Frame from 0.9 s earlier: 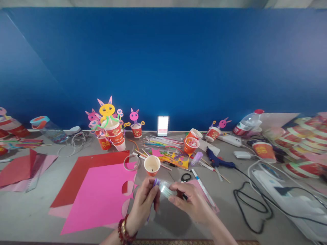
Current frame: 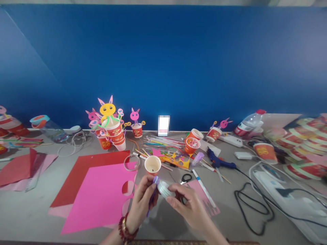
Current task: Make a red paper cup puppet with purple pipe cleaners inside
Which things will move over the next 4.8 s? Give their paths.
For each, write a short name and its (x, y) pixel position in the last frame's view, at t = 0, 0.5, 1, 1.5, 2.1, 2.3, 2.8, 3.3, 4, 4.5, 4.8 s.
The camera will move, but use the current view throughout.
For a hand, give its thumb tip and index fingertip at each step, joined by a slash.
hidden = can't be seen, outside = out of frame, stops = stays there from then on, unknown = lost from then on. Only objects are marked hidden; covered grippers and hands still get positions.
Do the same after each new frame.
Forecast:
clear tape roll: (165, 190) (166, 191) (168, 191) (166, 187) (166, 187) (166, 186) (162, 193) (165, 190) (168, 197) (173, 201) (178, 218)
bundle of purple and blue straws: (152, 194) (152, 198) (152, 200) (154, 199) (153, 203) (153, 202) (149, 207) (152, 212) (150, 216) (152, 214) (152, 220)
black-handled scissors: (184, 182) (184, 182) (184, 182) (184, 182) (184, 182) (184, 182) (184, 182) (182, 177) (182, 174) hidden hidden
left hand: (155, 182)/(157, 183) (156, 182)/(157, 186) (155, 183)/(155, 187) (159, 184)/(158, 185) (156, 183)/(157, 187) (156, 183)/(156, 186) (158, 186)/(157, 190) (159, 187)/(157, 194) (159, 192)/(158, 196) (162, 198)/(161, 200) (164, 210)/(164, 214)
right hand: (166, 196)/(166, 196) (167, 196)/(167, 196) (169, 195)/(168, 195) (169, 195)/(168, 192) (171, 194)/(169, 189) (169, 194)/(167, 189) (188, 197)/(183, 185) (192, 192)/(189, 195) (190, 188)/(189, 189) (201, 199)/(197, 213) (187, 199)/(186, 209)

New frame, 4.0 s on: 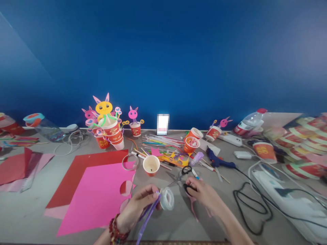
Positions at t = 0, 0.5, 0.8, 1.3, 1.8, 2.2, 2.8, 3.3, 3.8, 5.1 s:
clear tape roll: (167, 199) (172, 203) (177, 223) (169, 198) (171, 208) (177, 203) (166, 173) (167, 176) (167, 178) (169, 179)
bundle of purple and blue straws: (148, 218) (150, 217) (149, 225) (149, 216) (151, 218) (156, 218) (164, 207) (165, 206) (165, 211) (169, 210)
black-handled scissors: (181, 179) (197, 191) (188, 194) (184, 214) (189, 191) (193, 190) (176, 214) (174, 219) (176, 216) hidden
left hand: (157, 193)/(156, 198) (160, 200)/(160, 202) (162, 214)/(162, 218) (153, 193)/(154, 194) (153, 196)/(157, 203) (159, 194)/(160, 196) (156, 182)/(155, 182) (157, 185)/(156, 185) (156, 183)/(155, 183) (160, 186)/(159, 187)
right hand: (189, 189)/(188, 189) (201, 201)/(196, 215) (186, 201)/(185, 211) (178, 209)/(175, 202) (186, 204)/(183, 212) (178, 203)/(177, 192) (176, 228)/(178, 229) (170, 224)/(174, 223) (178, 225)/(176, 227) unknown

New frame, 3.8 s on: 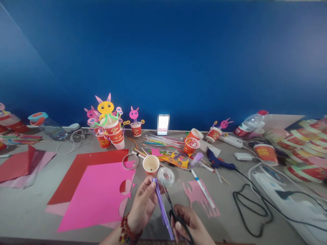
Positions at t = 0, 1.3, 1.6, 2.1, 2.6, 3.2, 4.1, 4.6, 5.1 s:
clear tape roll: (166, 176) (168, 178) (171, 181) (168, 180) (168, 180) (168, 180) (168, 180) (173, 183) (214, 186)
bundle of purple and blue straws: (163, 209) (167, 209) (168, 212) (167, 210) (166, 211) (164, 193) (169, 206) (169, 212) (161, 207)
black-handled scissors: (173, 213) hidden (174, 213) (178, 206) (186, 192) stops
left hand: (155, 182)/(154, 182) (159, 185)/(158, 186) (161, 186)/(159, 190) (159, 183)/(158, 185) (158, 183)/(157, 185) (161, 186)/(160, 186) (162, 188)/(165, 185) (163, 187)/(166, 189) (161, 181)/(158, 185)

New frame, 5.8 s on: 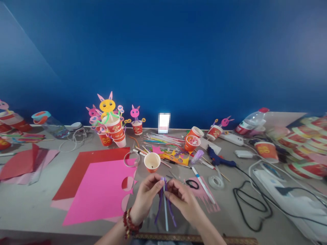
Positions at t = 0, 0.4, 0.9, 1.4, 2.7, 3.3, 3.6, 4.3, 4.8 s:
bundle of purple and blue straws: (165, 202) (164, 202) (165, 204) (164, 204) (166, 165) (160, 173) (160, 175) (158, 180) (159, 181)
red paper cup with holes: (152, 162) (152, 162) (152, 162) (152, 162) (156, 174) (157, 181) stops
left hand: (163, 180)/(163, 183) (162, 179)/(161, 185) (163, 179)/(160, 187) (165, 181)/(162, 186) (156, 184)/(156, 161) (156, 193)/(160, 167) (155, 195)/(160, 168) (156, 197)/(160, 169) (156, 198)/(160, 169)
right hand: (165, 191)/(169, 195) (163, 190)/(168, 197) (163, 192)/(170, 196) (163, 191)/(169, 195) (168, 165)/(167, 166) (159, 175)/(156, 175) (160, 176)/(157, 177) (159, 181)/(158, 184) (161, 181)/(160, 187)

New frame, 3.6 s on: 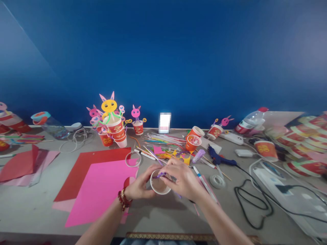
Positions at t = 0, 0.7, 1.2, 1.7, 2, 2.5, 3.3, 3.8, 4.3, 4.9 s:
bundle of purple and blue straws: (163, 175) (161, 180) (162, 181) (165, 180) (169, 183) (171, 179) (171, 181) stops
right hand: (163, 176)/(160, 177) (162, 181)/(161, 183) (164, 180)/(163, 186) (167, 183)/(163, 181) (164, 185)/(162, 187) (168, 178)/(167, 181) (166, 180)/(163, 186) (166, 178)/(163, 183) (167, 181)/(163, 186) (167, 180)/(162, 182)

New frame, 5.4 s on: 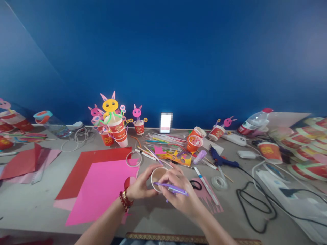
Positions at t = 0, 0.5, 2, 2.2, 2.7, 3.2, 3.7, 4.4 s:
bundle of purple and blue straws: (172, 187) (173, 186) (166, 173) (165, 177) (162, 174) (161, 172) (161, 172) (161, 175)
left hand: (160, 194)/(161, 167) (161, 193)/(162, 166) (160, 184)/(160, 163) (159, 191)/(163, 168) (160, 198)/(163, 171) (160, 196)/(161, 166) stops
right hand: (161, 184)/(162, 187) (161, 182)/(161, 186) (162, 178)/(163, 172) (162, 180)/(161, 180) (165, 182)/(160, 181) (164, 175)/(158, 178) (165, 176)/(160, 180) (159, 177)/(160, 176)

